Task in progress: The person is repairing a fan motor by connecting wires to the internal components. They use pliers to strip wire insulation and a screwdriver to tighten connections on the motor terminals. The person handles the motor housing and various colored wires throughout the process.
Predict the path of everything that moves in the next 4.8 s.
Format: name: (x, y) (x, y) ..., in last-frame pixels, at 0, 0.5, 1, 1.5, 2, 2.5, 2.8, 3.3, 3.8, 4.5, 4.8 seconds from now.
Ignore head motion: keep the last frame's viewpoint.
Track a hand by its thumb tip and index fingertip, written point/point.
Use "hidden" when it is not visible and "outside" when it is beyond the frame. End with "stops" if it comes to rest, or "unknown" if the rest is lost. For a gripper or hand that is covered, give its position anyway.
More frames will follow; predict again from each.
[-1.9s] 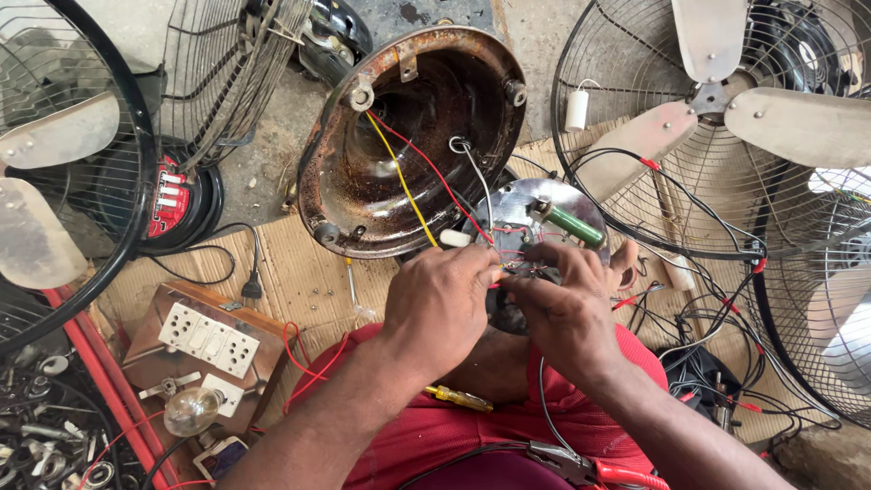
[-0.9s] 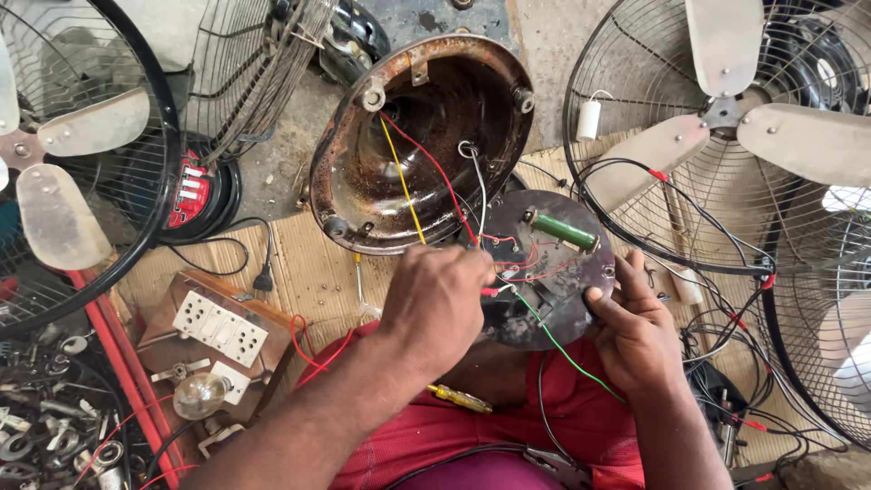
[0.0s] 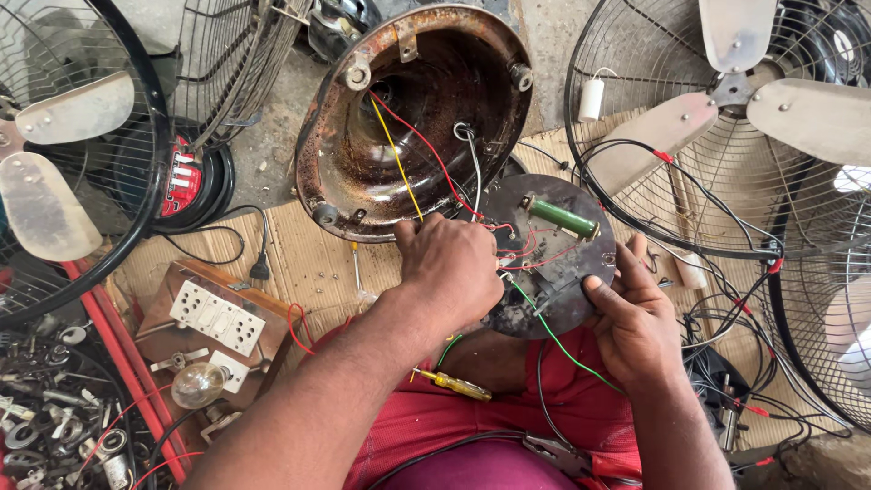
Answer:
round dark base plate with green resistor and white capacitor: (539, 255) (534, 256) (532, 257) (535, 259) (533, 260) (536, 259) (534, 260) (530, 270) (521, 279) (535, 284) (527, 282)
left hand: (476, 277)/(479, 270) (486, 256)/(474, 250) (488, 254)/(472, 240) (491, 260)/(392, 242) (486, 264)/(434, 259) (487, 265)/(439, 259) (493, 259)/(433, 257) (488, 264)/(472, 251) (459, 253)/(462, 256) (473, 262)/(465, 253) (476, 262)/(467, 244)
right hand: (593, 284)/(606, 236) (595, 282)/(600, 240) (589, 283)/(595, 243) (590, 286)/(591, 257) (588, 288)/(589, 262) (589, 288)/(590, 264) (588, 288)/(589, 263) (605, 291)/(590, 265) (601, 228)/(599, 218) (569, 207)/(576, 203) (651, 190)/(653, 186)

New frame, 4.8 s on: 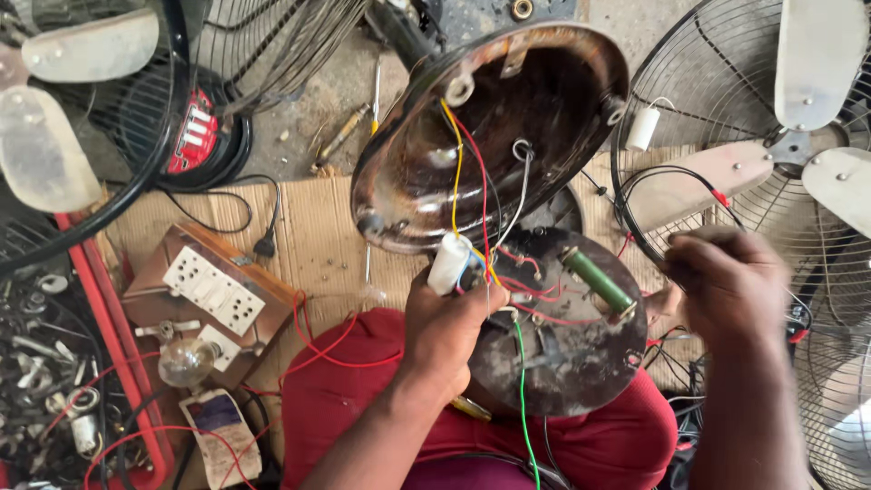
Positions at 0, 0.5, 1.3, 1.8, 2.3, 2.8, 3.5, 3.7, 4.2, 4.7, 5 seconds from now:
round dark base plate with green resistor and white capacitor: (553, 320) (538, 333) (538, 332) (538, 334) (535, 334) (536, 336) (533, 332) (532, 335) (512, 330) (519, 314) (523, 306)
green wire: (524, 408) (524, 408) (524, 408) (524, 408) (524, 408) (524, 408) (524, 408) (524, 408) (524, 408) (524, 408) (521, 427)
left hand: (501, 289)/(493, 268) (501, 291)/(487, 259) (497, 294)/(478, 253) (496, 292)/(479, 257) (496, 292)/(486, 264) (497, 294)/(483, 262) (497, 292)/(487, 266) (490, 293)/(487, 266) (483, 312)/(478, 282) (492, 318)/(485, 289) (487, 346)/(485, 312)
right hand: (683, 241)/(685, 238) (524, 307)/(516, 292) (525, 312)/(511, 298) (525, 309)/(514, 291) (532, 315)/(519, 295) (542, 317)/(526, 301) (568, 336)/(548, 322) (624, 375)/(604, 349) (694, 441)/(691, 385) (547, 442)/(554, 384) (550, 427)/(548, 387)

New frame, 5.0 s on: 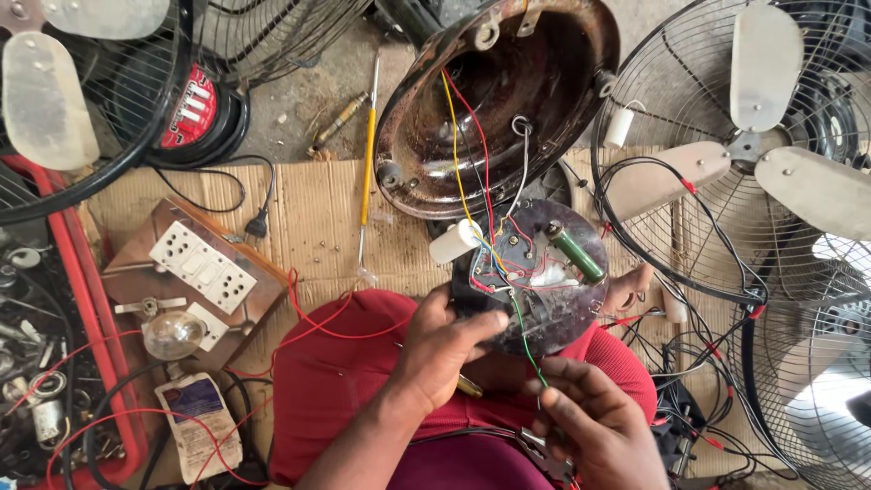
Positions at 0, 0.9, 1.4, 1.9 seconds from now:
green wire: (540, 376) (579, 380) (593, 403) (570, 402)
left hand: (498, 315)/(491, 288) (500, 359)/(489, 331) (662, 467)/(658, 429) (648, 454)/(642, 440)
right hand: (553, 397)/(547, 363) (626, 432)/(614, 427) (670, 471)/(655, 440) (682, 447)/(676, 424)

